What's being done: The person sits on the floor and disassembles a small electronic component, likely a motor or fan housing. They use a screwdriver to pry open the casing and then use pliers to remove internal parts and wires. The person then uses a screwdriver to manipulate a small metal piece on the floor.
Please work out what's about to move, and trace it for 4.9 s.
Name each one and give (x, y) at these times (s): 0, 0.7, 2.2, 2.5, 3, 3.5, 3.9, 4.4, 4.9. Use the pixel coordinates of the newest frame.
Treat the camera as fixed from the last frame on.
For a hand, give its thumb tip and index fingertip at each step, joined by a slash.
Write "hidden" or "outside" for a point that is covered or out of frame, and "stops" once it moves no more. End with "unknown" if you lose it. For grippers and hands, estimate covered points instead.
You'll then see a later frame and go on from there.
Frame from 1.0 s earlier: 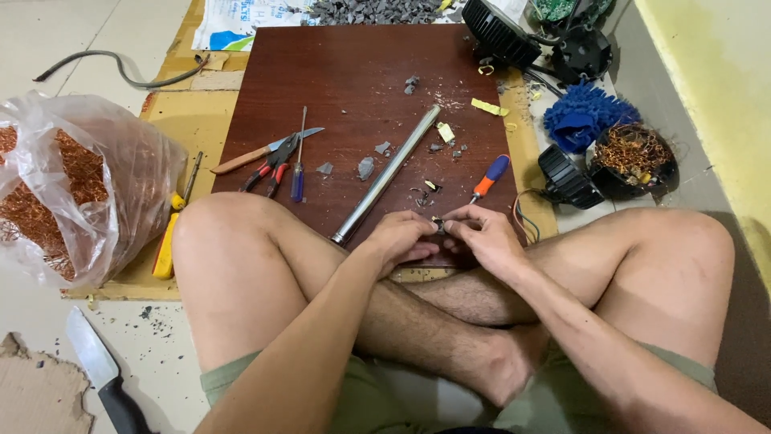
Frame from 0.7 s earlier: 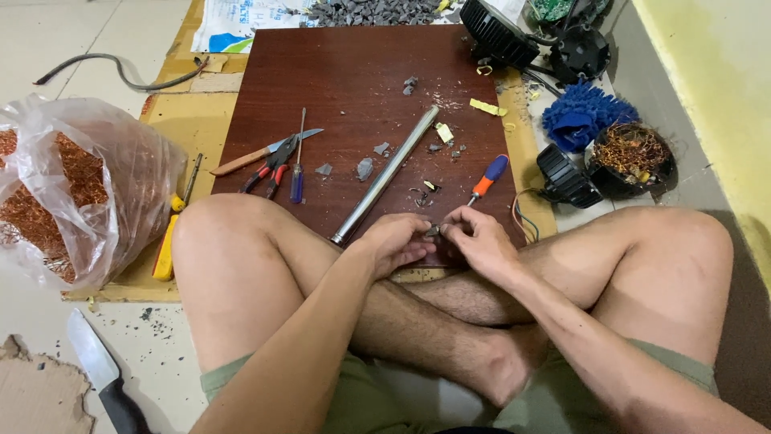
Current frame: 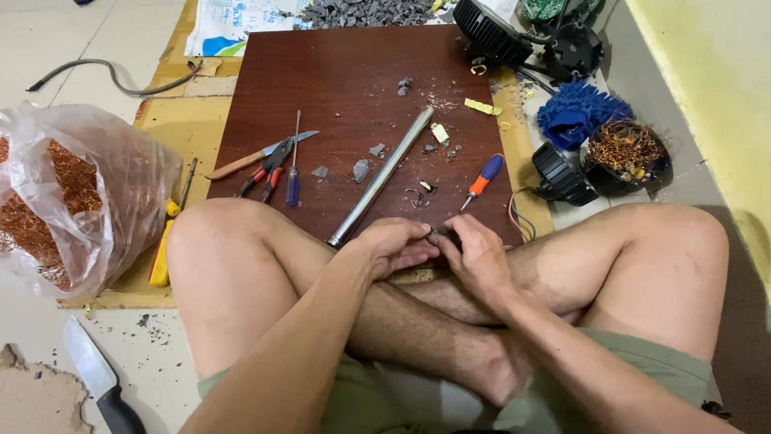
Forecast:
left hand: (430, 227)/(429, 228) (420, 213)/(414, 219) (432, 243)/(430, 214) (437, 237)/(430, 220) (434, 243)/(431, 220) (434, 244)/(435, 222) (434, 241)/(433, 222) (438, 234)/(434, 219) (430, 223)/(422, 216)
right hand: (437, 241)/(443, 230) (435, 239)/(442, 229) (442, 234)/(439, 216) (446, 234)/(443, 221) (444, 232)/(436, 212) (439, 241)/(434, 227) (442, 235)/(444, 228) (442, 237)/(444, 233) (446, 238)/(448, 237)

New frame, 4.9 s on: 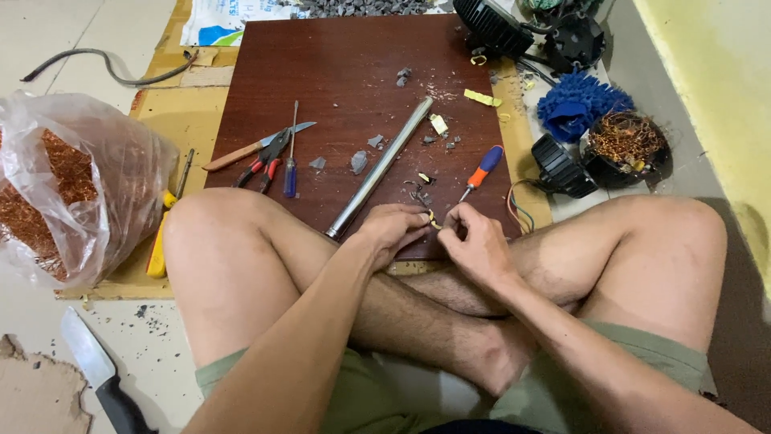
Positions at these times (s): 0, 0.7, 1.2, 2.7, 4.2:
small strip of yellow tape: (436, 224) (436, 220) (449, 207) stops
left hand: (430, 214)/(422, 208) (434, 225)/(432, 206) (435, 232)/(432, 210) (433, 219)/(433, 219) (420, 210)/(433, 203)
right hand: (446, 230)/(448, 228) (441, 223)/(441, 213) (441, 231)/(448, 229) (434, 231)/(436, 220) (458, 210)/(464, 211)

